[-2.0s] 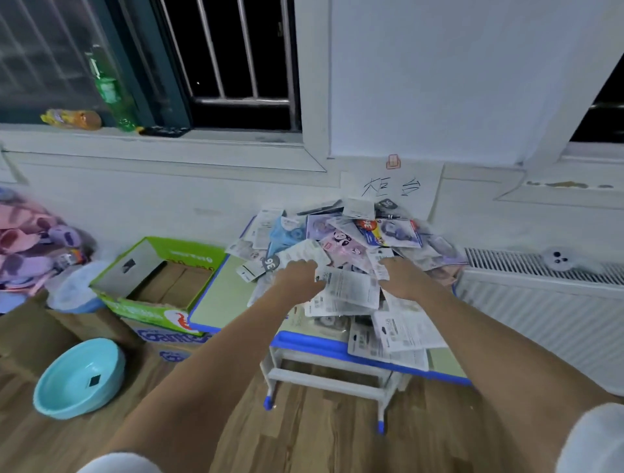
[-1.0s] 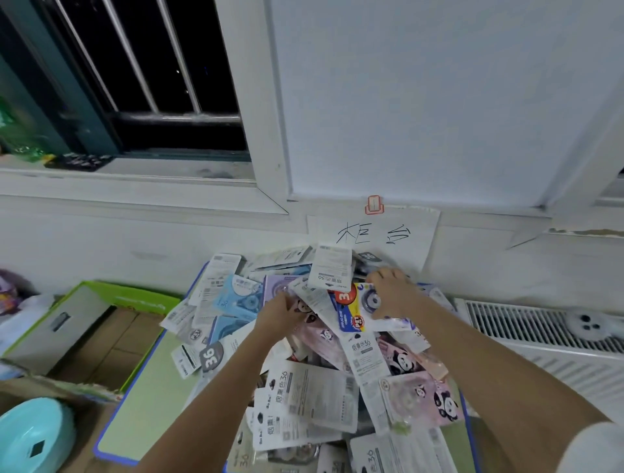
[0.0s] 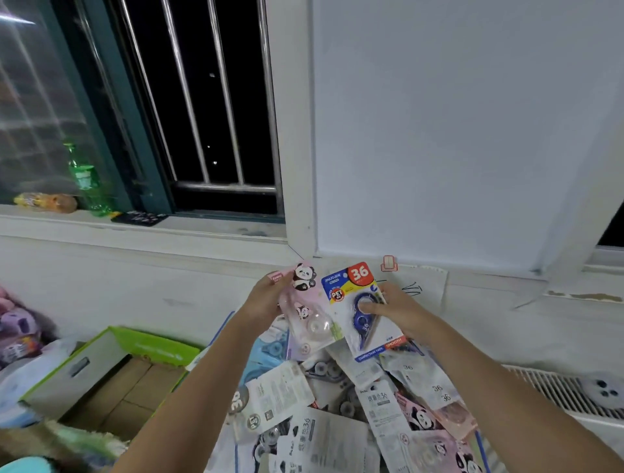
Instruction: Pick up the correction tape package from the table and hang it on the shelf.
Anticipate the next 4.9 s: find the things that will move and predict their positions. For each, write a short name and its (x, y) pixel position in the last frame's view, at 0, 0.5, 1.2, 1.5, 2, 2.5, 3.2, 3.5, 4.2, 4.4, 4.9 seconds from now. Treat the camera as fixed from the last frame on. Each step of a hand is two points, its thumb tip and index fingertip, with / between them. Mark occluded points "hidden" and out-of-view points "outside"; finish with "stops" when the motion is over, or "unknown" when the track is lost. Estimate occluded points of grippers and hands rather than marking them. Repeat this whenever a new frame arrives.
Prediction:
pink panda correction tape package: (308, 312) (336, 288) outside hidden hidden hidden hidden hidden hidden hidden hidden
dark blue correction tape package with red 36: (363, 312) (398, 305) hidden hidden hidden hidden hidden hidden hidden hidden hidden
left hand: (296, 273)/(301, 281) (340, 257)/(345, 260) outside unknown
right hand: (352, 307)/(355, 297) (398, 303)/(402, 293) unknown

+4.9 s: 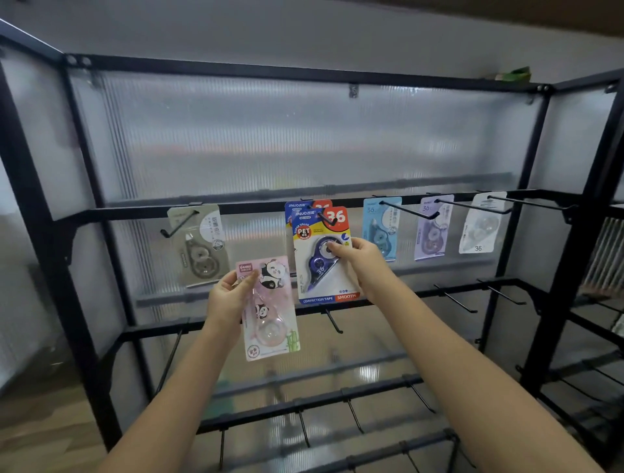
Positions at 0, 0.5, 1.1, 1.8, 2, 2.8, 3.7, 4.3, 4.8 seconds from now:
pink panda correction tape package: (267, 308) (248, 309) (225, 334) (185, 433) (179, 432) (152, 451) (174, 379) (184, 357) (184, 357)
dark blue correction tape package with red 36: (326, 256) (310, 242) (298, 250) stops
left hand: (258, 274)/(259, 271) (241, 273)/(243, 270) (217, 298)/(219, 293) (177, 389)/(180, 394) (172, 390)/(175, 392) (145, 407)/(149, 409) (167, 347)/(172, 355) (170, 359)/(171, 369) (210, 457)/(212, 472)
right hand: (326, 245)/(330, 247) (312, 236)/(315, 239) (305, 307)/(315, 294) (248, 414)/(253, 378) (243, 420)/(248, 387) (218, 443)/(229, 408) (228, 431)/(234, 406) (237, 432)/(246, 410) (278, 455)/(282, 428)

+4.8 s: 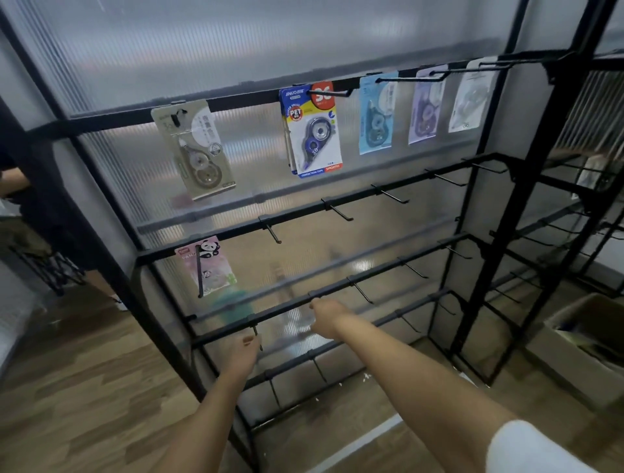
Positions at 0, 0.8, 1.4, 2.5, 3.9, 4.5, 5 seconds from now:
left hand: (258, 336)/(263, 345) outside unknown
right hand: (316, 322)/(312, 305) outside unknown

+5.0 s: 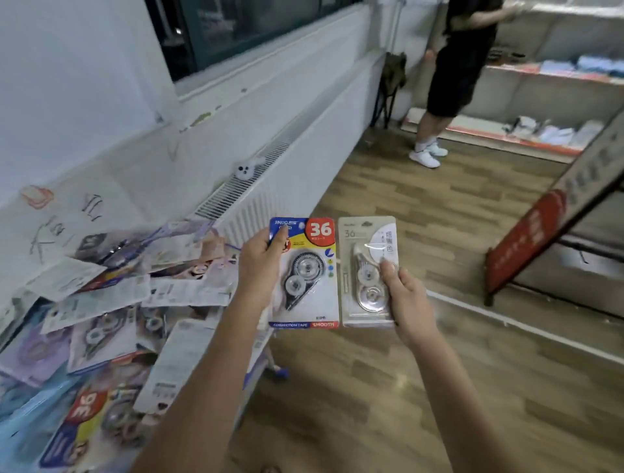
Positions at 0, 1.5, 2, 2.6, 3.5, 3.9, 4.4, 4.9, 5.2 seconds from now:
gray correction tape package with red 36: (304, 273) outside outside outside outside outside outside outside outside
olive correction tape package: (369, 271) outside outside outside outside stops
left hand: (285, 228)/(293, 240) outside outside outside outside outside outside outside outside
right hand: (380, 262)/(364, 271) outside outside outside outside outside outside outside outside

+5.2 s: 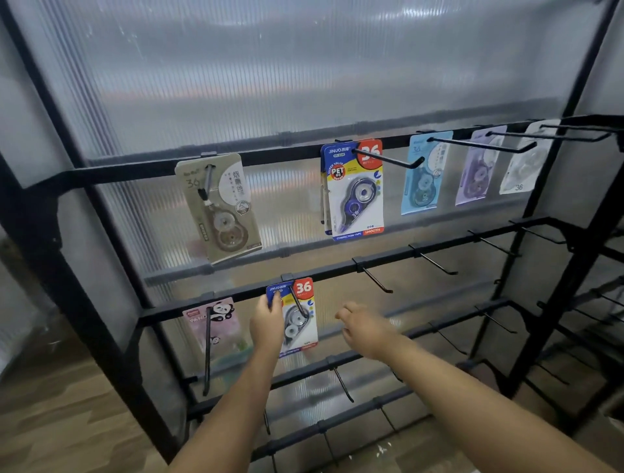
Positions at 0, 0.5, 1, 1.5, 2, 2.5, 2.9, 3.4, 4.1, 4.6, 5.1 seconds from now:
left hand: (277, 294)/(283, 303) (285, 339)/(269, 336) outside unknown
right hand: (343, 324)/(335, 312) (356, 351)/(347, 337) (327, 459)/(303, 433) outside unknown

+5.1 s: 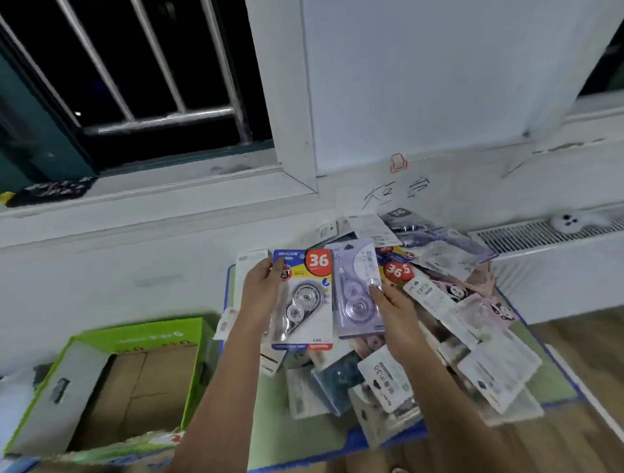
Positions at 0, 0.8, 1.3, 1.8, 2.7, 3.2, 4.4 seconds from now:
gray correction tape package with red 36: (302, 299) outside hidden hidden hidden hidden hidden
lavender correction tape package: (358, 288) outside hidden hidden hidden hidden hidden
left hand: (278, 258)/(286, 272) outside unknown
right hand: (369, 288)/(361, 289) outside unknown

